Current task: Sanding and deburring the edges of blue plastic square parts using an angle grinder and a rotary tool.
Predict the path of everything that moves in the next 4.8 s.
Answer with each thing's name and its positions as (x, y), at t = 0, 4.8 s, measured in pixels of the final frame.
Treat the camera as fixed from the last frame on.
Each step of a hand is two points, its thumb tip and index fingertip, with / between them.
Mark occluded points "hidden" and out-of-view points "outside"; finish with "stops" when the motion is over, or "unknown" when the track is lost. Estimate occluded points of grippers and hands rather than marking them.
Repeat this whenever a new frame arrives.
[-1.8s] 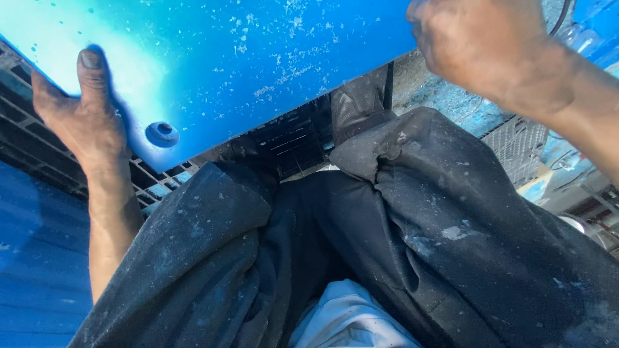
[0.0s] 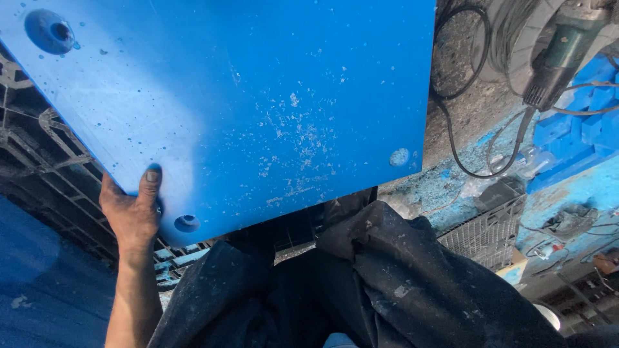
blue plastic square panel: (251, 87) outside
left hand: (157, 174)/(135, 159) (195, 94)/(153, 70)

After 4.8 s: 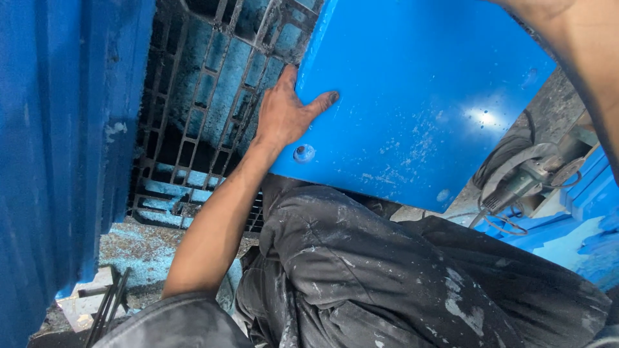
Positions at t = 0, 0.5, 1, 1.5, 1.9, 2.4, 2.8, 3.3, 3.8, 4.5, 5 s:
blue plastic square panel: (421, 87) (422, 87) (408, 100) (441, 70) (440, 58) (414, 79) (417, 69) (419, 119) stops
small handheld deburring tool: hidden hidden (445, 60) (320, 118) (338, 105) (312, 144) (315, 117) (523, 135) (611, 238) (560, 176) (560, 176)
angle grinder with green disc: (524, 180) (524, 180) (524, 180) (524, 180) (524, 180) (524, 180) (524, 180) (524, 180) (524, 180) (524, 180) (532, 229)
left hand: (335, 99)/(297, 72) (340, 97)/(301, 67) (328, 76)/(310, 69) (294, 86)/(285, 102) (292, 91)/(286, 99) (286, 93)/(282, 98) (282, 98)/(279, 102) (263, 111)/(252, 110) (371, 219)/(380, 192) (408, 174)/(423, 152) (475, 195)/(468, 180)

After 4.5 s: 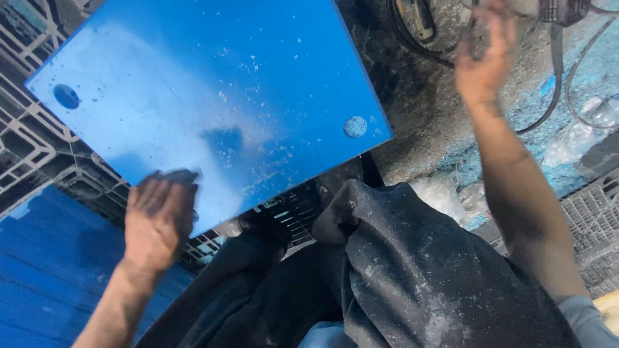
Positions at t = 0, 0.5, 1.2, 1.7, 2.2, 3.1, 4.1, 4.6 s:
blue plastic square panel: (218, 92) (218, 92) (218, 92) (218, 92) (218, 92) (242, 96) (314, 114) (327, 131)
angle grinder with green disc: (563, 10) (553, 71) (540, 151) (521, 135) (505, 121) (500, 147) (596, 129) outside
left hand: (203, 195)/(193, 167) (289, 167)/(285, 144) (470, 219)/(469, 159) (451, 175)/(482, 159) (418, 165)/(459, 162) (243, 231)/(277, 210) (73, 340)/(7, 306) (115, 324)/(54, 278)
right hand: (466, 30)/(486, 5) (523, 17)/(534, 11) (506, 177)/(501, 150) unknown

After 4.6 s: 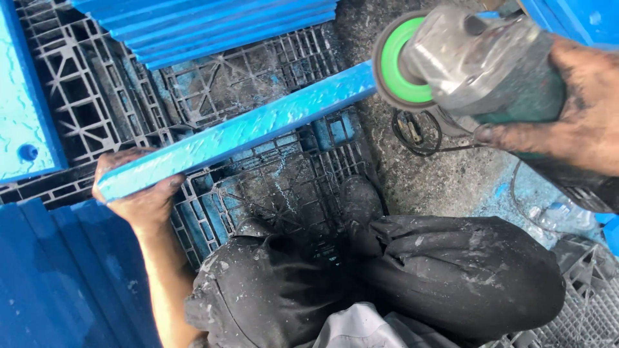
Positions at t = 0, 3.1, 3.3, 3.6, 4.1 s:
blue plastic square panel: (290, 114) (286, 111) (299, 105) (292, 102) (172, 134)
angle grinder with green disc: (513, 92) hidden (595, 80) (479, 96) (235, 134)
left hand: (178, 180)/(144, 164) (149, 173)/(116, 156) (163, 165)/(126, 148) (174, 159)/(142, 141) (190, 147)/(158, 119)

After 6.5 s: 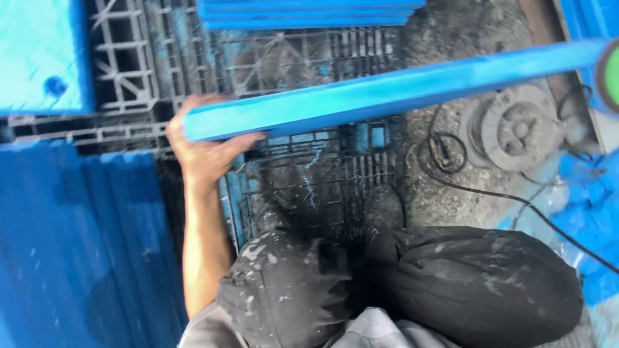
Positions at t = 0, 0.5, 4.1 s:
blue plastic square panel: (387, 95) (406, 125) (420, 104)
left hand: (260, 135)/(234, 107) (259, 177)/(218, 131) (308, 99)/(259, 59)

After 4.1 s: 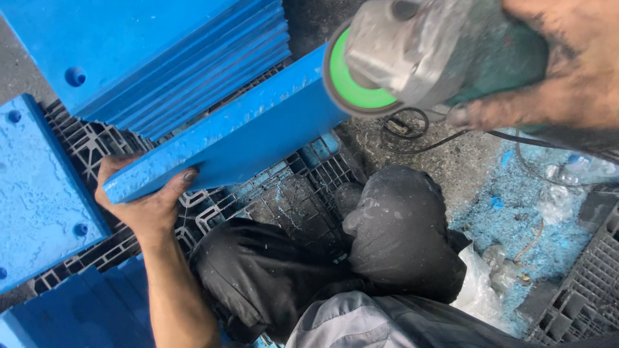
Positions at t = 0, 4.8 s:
blue plastic square panel: (266, 126) (318, 102)
left hand: (187, 170)/(151, 167) (237, 168)/(189, 147)

